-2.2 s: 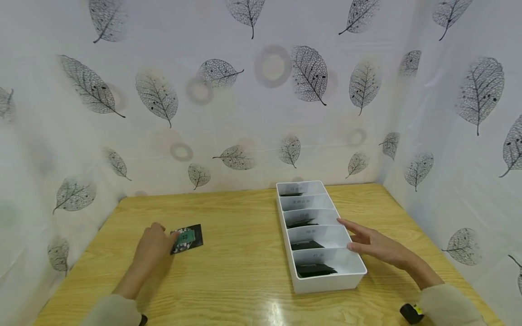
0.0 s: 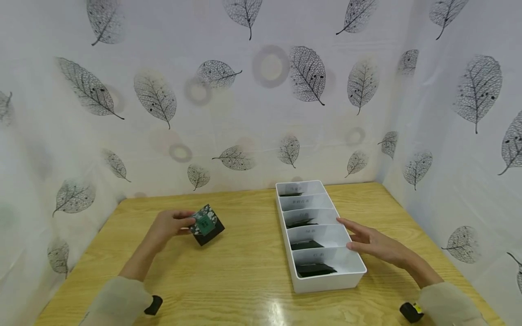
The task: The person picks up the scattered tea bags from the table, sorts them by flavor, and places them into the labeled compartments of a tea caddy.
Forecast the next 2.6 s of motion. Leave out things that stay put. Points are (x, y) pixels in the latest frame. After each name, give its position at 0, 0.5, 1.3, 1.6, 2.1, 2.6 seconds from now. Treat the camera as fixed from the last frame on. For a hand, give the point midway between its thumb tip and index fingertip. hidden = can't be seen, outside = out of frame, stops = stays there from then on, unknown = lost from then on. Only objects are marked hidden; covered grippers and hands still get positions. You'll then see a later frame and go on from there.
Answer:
black and green tea bag packet: (206, 225) (229, 220) (260, 210) (278, 194) (300, 197) (300, 206)
left hand: (195, 218) (216, 213) (249, 201) (269, 191) (292, 199) (292, 208)

